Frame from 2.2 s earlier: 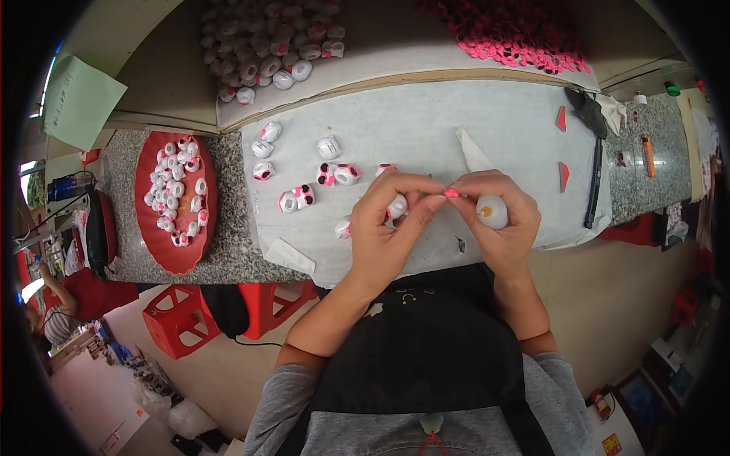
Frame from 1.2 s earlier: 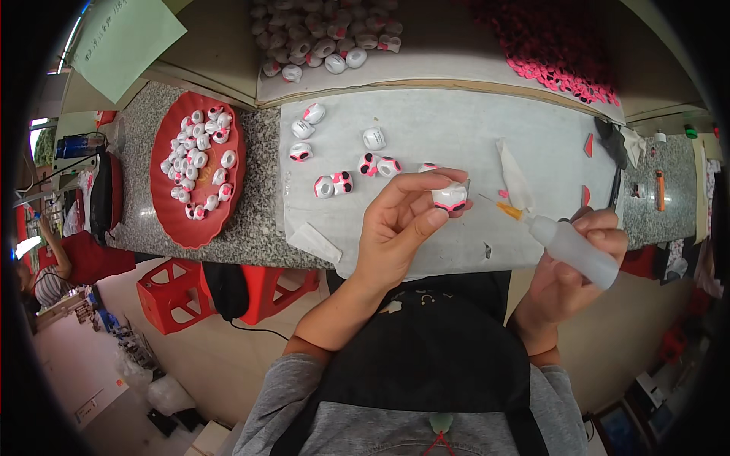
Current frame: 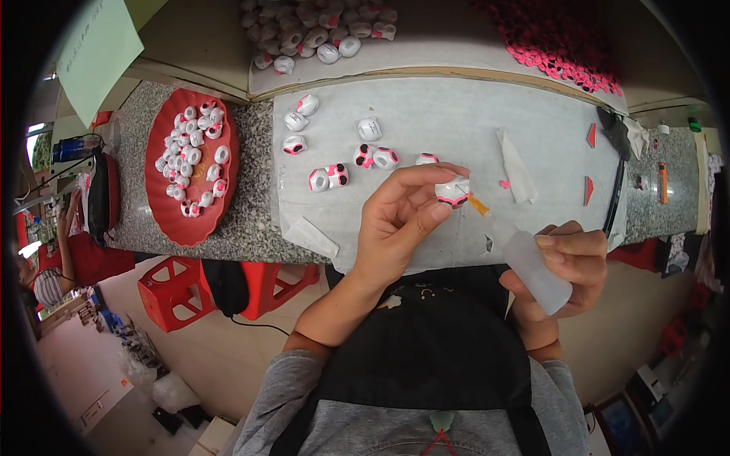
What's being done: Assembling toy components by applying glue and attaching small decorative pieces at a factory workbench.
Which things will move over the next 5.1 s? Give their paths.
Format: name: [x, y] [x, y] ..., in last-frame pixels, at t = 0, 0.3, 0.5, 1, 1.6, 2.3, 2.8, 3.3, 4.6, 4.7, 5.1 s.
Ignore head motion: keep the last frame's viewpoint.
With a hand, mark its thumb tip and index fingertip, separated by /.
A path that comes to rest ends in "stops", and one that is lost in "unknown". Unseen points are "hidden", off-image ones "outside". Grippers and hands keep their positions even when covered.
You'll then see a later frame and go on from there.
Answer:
glue bottle with orange needle tip: [532, 268] [532, 266] [533, 264] [529, 270] [546, 210] [494, 204] [500, 218] [522, 233] [514, 220] [513, 217] [491, 229]
white and pink toy head: [453, 192] [452, 191] [452, 191] [447, 188] [379, 158] [436, 195] [422, 187] [439, 202] [450, 218] [447, 215] [434, 197]
small pink bow piece: [504, 185] [504, 185] [504, 185] [504, 185] [504, 185] [472, 191] [447, 196] [458, 220] [455, 220] [453, 218] hidden
left hand: [447, 211]/[450, 177] [449, 212]/[445, 174] [449, 214]/[444, 175] [442, 210]/[444, 179] [374, 178]/[370, 141] [434, 217]/[432, 179] [411, 204]/[412, 162] [432, 221]/[431, 187] [440, 232]/[444, 214] [439, 230]/[442, 210] [419, 197]/[422, 177]

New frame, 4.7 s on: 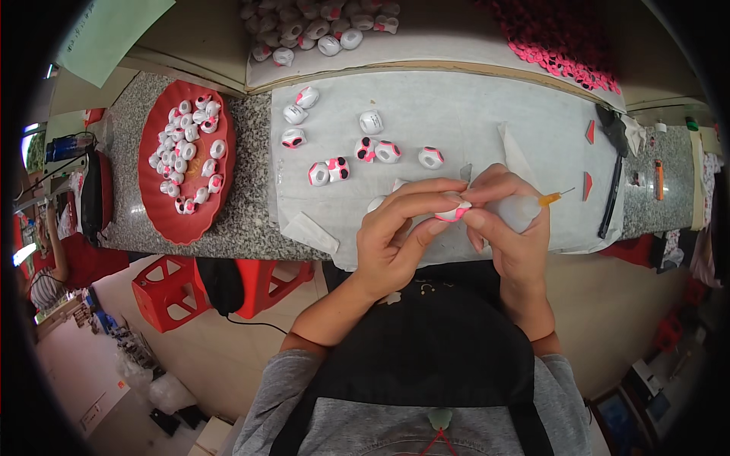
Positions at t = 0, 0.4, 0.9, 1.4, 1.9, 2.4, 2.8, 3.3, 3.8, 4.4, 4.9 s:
glue bottle with orange needle tip: [518, 211] [496, 223] [491, 222] [487, 217] [515, 198] [517, 196] [518, 188] [591, 197] [566, 243] [535, 271] [536, 273]
white and pink toy head: [452, 210] [439, 191] [448, 206] [446, 203] [311, 147] [341, 146] stops
white and pink toy head: [386, 24] [386, 24] [386, 24] [386, 24] [386, 24] [391, 30] [396, 35] [413, 160] [425, 176] [437, 187] [440, 188]
left hand: [444, 225]/[447, 204] [424, 191]/[426, 171] [436, 192]/[438, 173] [431, 199]/[436, 168] [312, 150]/[307, 137] [378, 33]/[385, 22] [388, 48]/[392, 34] [431, 168]/[436, 138] [427, 195]/[416, 144] [436, 213]/[431, 163] unknown
right hand: [468, 218]/[471, 198] [451, 222]/[465, 173] [450, 229]/[454, 182] [439, 226]/[449, 182] [478, 199]/[484, 169] [485, 197]/[509, 146] [511, 201]/[522, 160] [591, 210]/[598, 173] [558, 271]/[591, 220] [492, 298]/[551, 256] [491, 296]/[552, 261]

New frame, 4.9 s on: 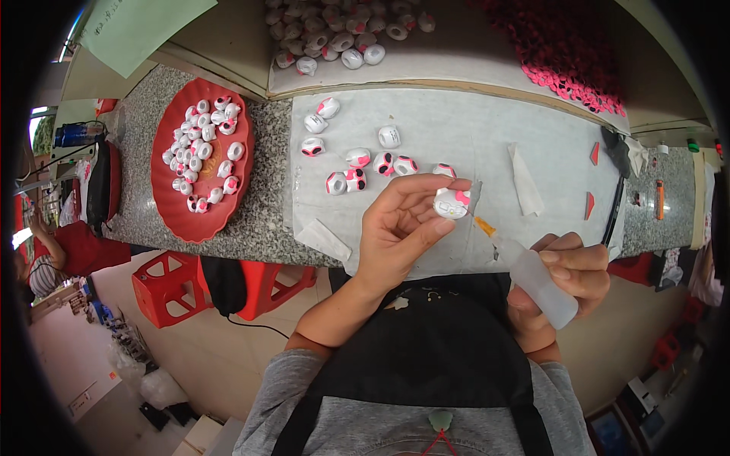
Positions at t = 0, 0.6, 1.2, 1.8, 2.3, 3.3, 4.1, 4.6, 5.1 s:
glue bottle with orange needle tip: [540, 285] [537, 284] [538, 274] [528, 25] [513, 27] [535, 204] [498, 217] [507, 215] [513, 194]
white and pink toy head: [454, 203] [456, 204] [457, 198] [413, 177] [426, 180] [450, 187] [458, 208] [464, 220] [477, 189]
pink toy sunglasses piece: hidden hidden hidden hidden hidden [479, 205] [462, 219] hidden hidden
right hand: [498, 306]/[554, 274] [493, 301]/[552, 270] [499, 290]/[553, 261] [524, 28]/[511, 1] [499, 29]/[494, 16] [489, 207]/[500, 198] [454, 229]/[465, 188] [461, 244]/[480, 211] [476, 206]/[481, 179]

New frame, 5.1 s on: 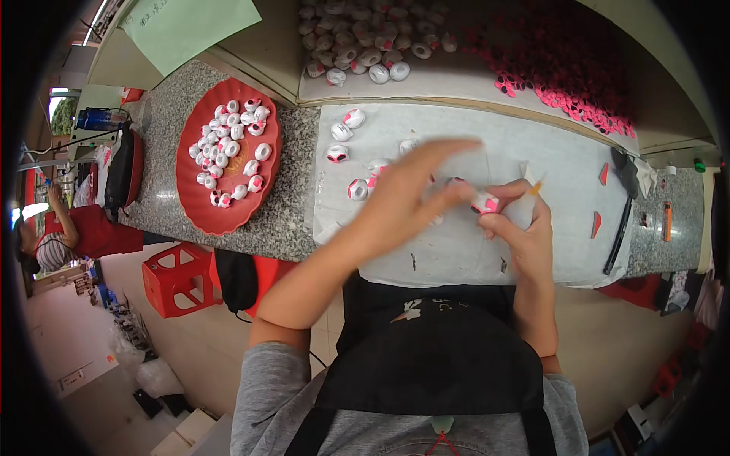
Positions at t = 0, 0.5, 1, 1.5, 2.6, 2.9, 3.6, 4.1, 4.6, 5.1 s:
glue bottle with orange needle tip: [520, 209] [548, 210] [553, 212] [569, 243] [531, 281] [532, 281] [530, 279] [527, 278] [556, 165] [531, 90]
white and pink toy head: [399, 71] [406, 94] [415, 127] [447, 194] [454, 198] [451, 198] [456, 200] [453, 199] [409, 174] [417, 179]
left hand: [465, 187]/[467, 154] [400, 80]/[403, 63] [417, 144]/[422, 114] [436, 208]/[444, 180] [454, 220]/[448, 175] [449, 217]/[441, 175] [458, 222]/[454, 180] [458, 221]/[456, 186] [414, 196]/[399, 155] [423, 201]/[411, 160]
right hand: [485, 219]/[491, 194] [533, 216]/[548, 185] [553, 229]/[551, 184] [564, 264]/[585, 227] [499, 296]/[554, 275] [499, 292]/[551, 274] [499, 291]/[551, 273] [492, 289]/[546, 270] [542, 175]/[555, 152] [511, 93]/[525, 83]

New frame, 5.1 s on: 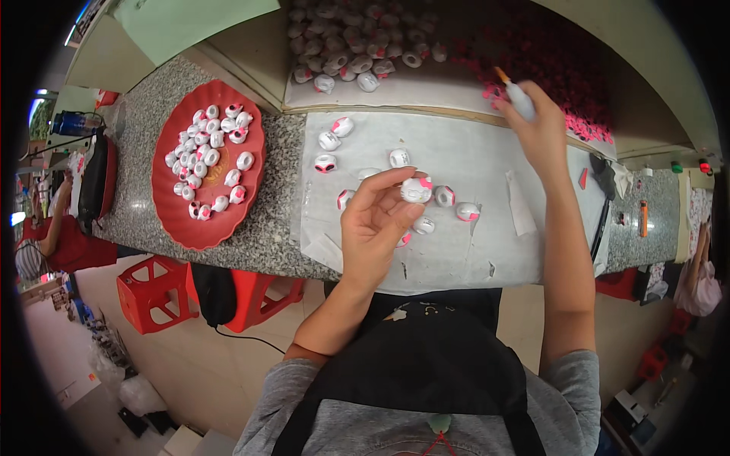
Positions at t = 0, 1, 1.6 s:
glue bottle with orange needle tip: [520, 101] [500, 219] [492, 227]
white and pink toy head: [416, 189] [445, 210] [457, 232]
left hand: [419, 210]/[407, 170] [446, 228]/[445, 195] [447, 249]/[454, 220]
right hand: [501, 104]/[514, 94] [459, 222]/[470, 207] [456, 252]/[464, 220]

